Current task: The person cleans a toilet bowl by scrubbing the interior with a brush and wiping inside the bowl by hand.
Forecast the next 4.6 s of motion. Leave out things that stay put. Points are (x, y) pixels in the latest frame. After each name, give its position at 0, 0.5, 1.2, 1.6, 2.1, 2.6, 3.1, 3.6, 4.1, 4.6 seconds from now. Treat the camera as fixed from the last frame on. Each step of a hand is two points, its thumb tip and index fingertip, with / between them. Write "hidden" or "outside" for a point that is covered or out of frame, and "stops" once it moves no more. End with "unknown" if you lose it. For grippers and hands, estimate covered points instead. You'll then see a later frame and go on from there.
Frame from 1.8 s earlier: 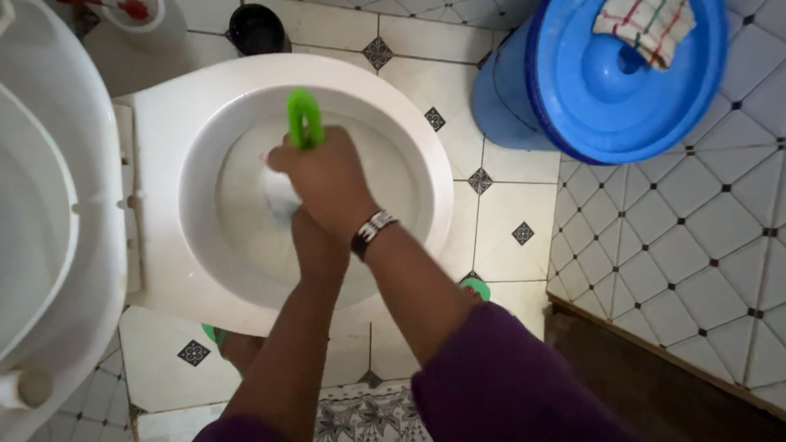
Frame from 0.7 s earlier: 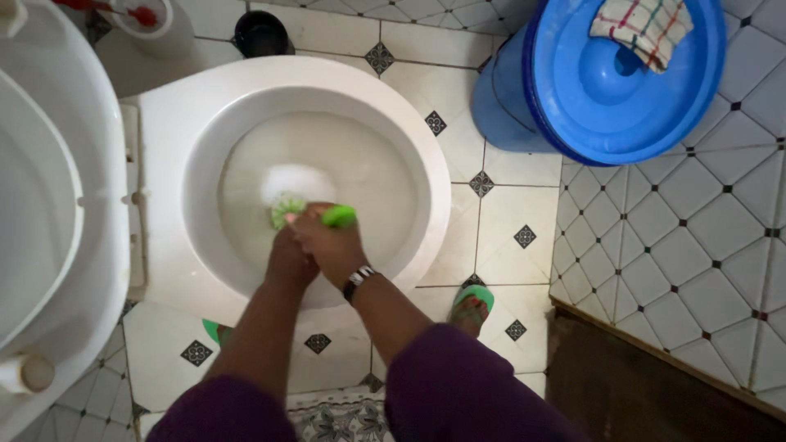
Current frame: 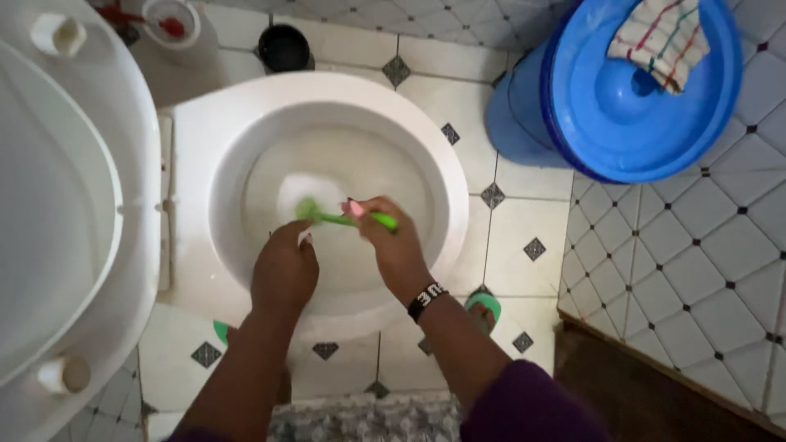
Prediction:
green toilet brush: (341, 219) (334, 232) (339, 216) (344, 225) (337, 237) (323, 227) (328, 233) (329, 217) (329, 217) hidden
left hand: (310, 240)/(307, 222) (311, 234)/(303, 224) (316, 255)/(314, 222) (332, 211)/(350, 229) (386, 218)/(391, 245) (362, 206)/(370, 222) (357, 208)/(369, 221) (348, 198)/(359, 202) (317, 262)/(309, 225) (349, 290)/(330, 215)
right hand: (354, 212)/(351, 213) (346, 261)/(352, 259) (341, 233)/(336, 241) (348, 247)/(350, 251) (355, 277)/(361, 276) (351, 256)/(358, 253) (347, 258)/(354, 256) (351, 234)/(358, 233) (344, 238)/(348, 237) (330, 262)/(334, 245)

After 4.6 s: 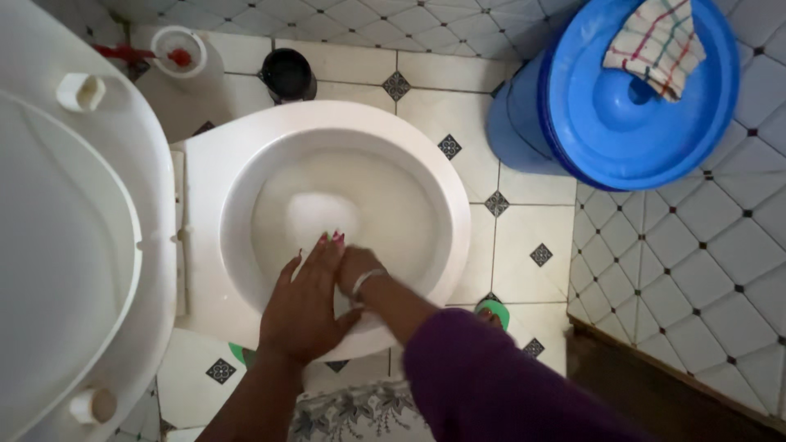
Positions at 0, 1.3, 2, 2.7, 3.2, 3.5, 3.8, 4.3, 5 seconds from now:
green toilet brush: hidden (344, 258) hidden hidden (361, 286) hidden hidden hidden hidden
left hand: (362, 312)/(341, 240) (359, 307)/(336, 238) (361, 317)/(342, 243) (362, 313)/(344, 244) (364, 314)/(334, 247) (357, 301)/(335, 234) (352, 285)/(345, 229) (338, 258)/(329, 217) (343, 264)/(342, 233)
right hand: (341, 281)/(345, 264) (359, 300)/(360, 284) (356, 292)/(359, 287) (352, 280)/(352, 274) (352, 277)/(352, 267) (341, 273)/(340, 256) (332, 267)/(331, 247) (350, 253)/(324, 243) (339, 256)/(349, 251)

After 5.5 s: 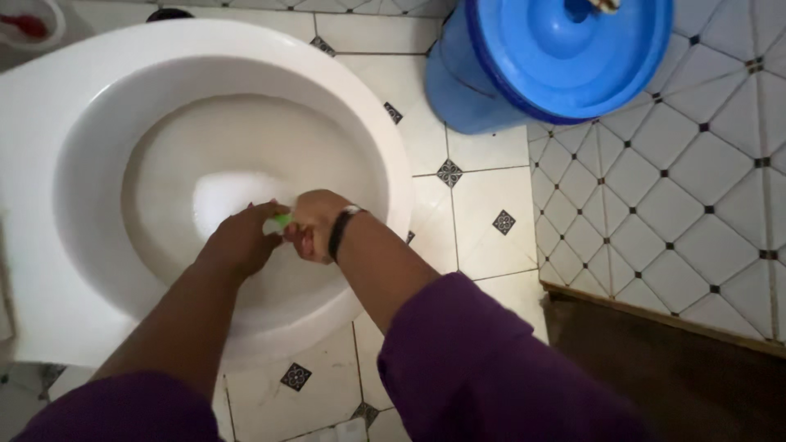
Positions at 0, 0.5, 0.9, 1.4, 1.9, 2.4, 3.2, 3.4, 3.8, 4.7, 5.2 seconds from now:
green toilet brush: (282, 221) hidden hidden hidden hidden hidden (219, 252) hidden hidden hidden (264, 216)
left hand: (277, 237)/(279, 214) (277, 234)/(280, 211) (269, 230)/(278, 213) (273, 215)/(279, 214) (277, 238)/(283, 229) (292, 228)/(293, 218) (213, 230)/(261, 213) (256, 231)/(278, 221) (278, 229)/(274, 210) (267, 240)/(259, 231) (286, 227)/(257, 216)
right hand: (273, 233)/(286, 242) (278, 238)/(279, 236) (294, 255)/(294, 256) (284, 237)/(287, 233) (288, 250)/(289, 246) (294, 229)/(303, 240) (176, 248)/(207, 263) (212, 201)/(246, 236) (123, 216)/(180, 244) (145, 217)/(185, 237) (197, 260)/(235, 282)

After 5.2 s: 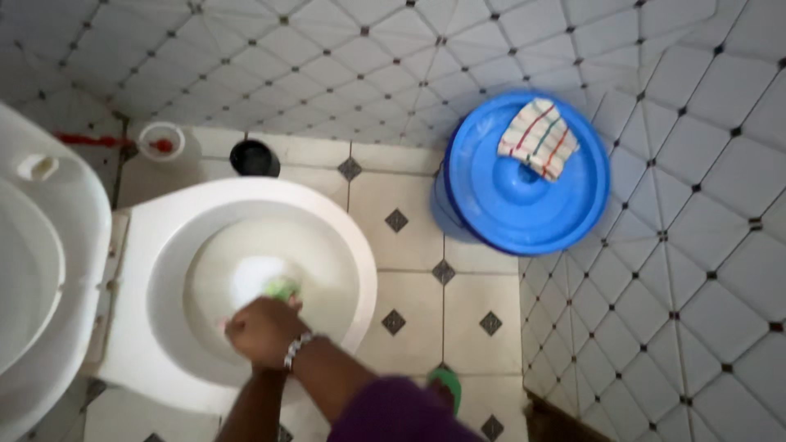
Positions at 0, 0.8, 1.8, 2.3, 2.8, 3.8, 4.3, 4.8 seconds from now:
left hand: (293, 300)/(274, 287) (314, 262)/(303, 247) (312, 289)/(304, 273) (328, 299)/(320, 278) (323, 296)/(314, 280) (292, 293)/(301, 286) (291, 289)/(300, 280) (309, 310)/(303, 293)
right hand: (222, 325)/(244, 343) (251, 215)/(280, 224) (223, 274)/(261, 285) (265, 264)/(294, 291) (223, 325)/(248, 344) (206, 300)/(230, 327) (198, 294)/(223, 321) (244, 287)/(272, 307)

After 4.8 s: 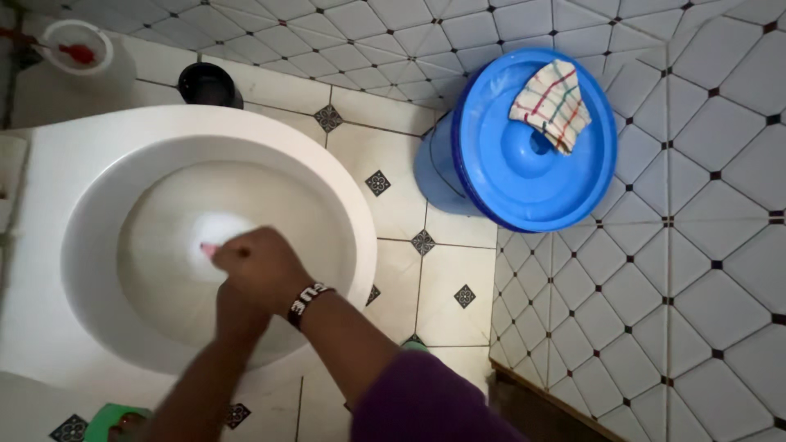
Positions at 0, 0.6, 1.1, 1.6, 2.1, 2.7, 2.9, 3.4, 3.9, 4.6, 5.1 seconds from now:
green toilet brush: hidden (243, 270) (240, 260) (237, 250) (234, 239) (244, 294) (232, 284) (181, 282) (208, 283) (141, 300) (137, 308)
left hand: (272, 281)/(265, 262) (283, 286)/(278, 261) (281, 275)/(271, 243) (295, 273)/(279, 250) (305, 267)/(292, 240) (247, 284)/(261, 289) (230, 268)/(256, 274) (191, 234)/(207, 242) (209, 229)/(225, 249) (130, 237)/(146, 242) (106, 237)/(129, 238)
right hand: (199, 254)/(234, 279) (268, 237)/(268, 251) (240, 263)/(246, 273) (223, 271)/(249, 281) (254, 232)/(264, 253) (241, 323)/(242, 330) (208, 294)/(217, 295) (136, 330)/(152, 317) (182, 314)/(181, 316) (122, 262)/(115, 268) (87, 260)/(71, 262)

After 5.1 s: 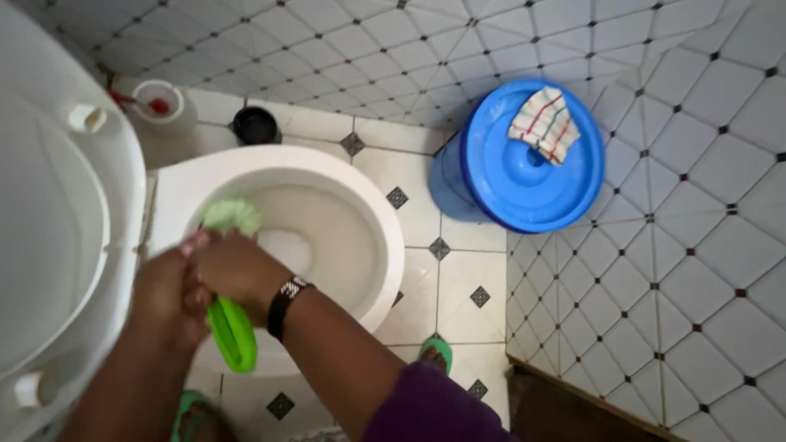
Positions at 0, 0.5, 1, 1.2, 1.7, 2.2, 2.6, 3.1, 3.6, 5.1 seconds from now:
green toilet brush: (228, 295) (237, 317) (247, 303) (249, 305) (283, 297) (300, 275) (308, 295) (317, 287) (320, 306) (325, 283)
left hand: (206, 242)/(221, 242) (216, 260)/(238, 257) (231, 249)/(248, 252) (248, 255)/(269, 255) (302, 235)/(309, 252) (312, 218)/(323, 230) (326, 244)/(333, 253) (338, 241)/(341, 251) (340, 253)/(342, 271) (323, 243)/(335, 248)
right hand: (194, 259)/(184, 261) (202, 284)/(200, 280) (212, 300)/(212, 315) (218, 291)/(213, 302) (296, 230)/(297, 254) (330, 228)/(313, 255) (331, 253)/(324, 279) (335, 239)/(331, 272) (345, 264)/(333, 282) (330, 241)/(336, 273)

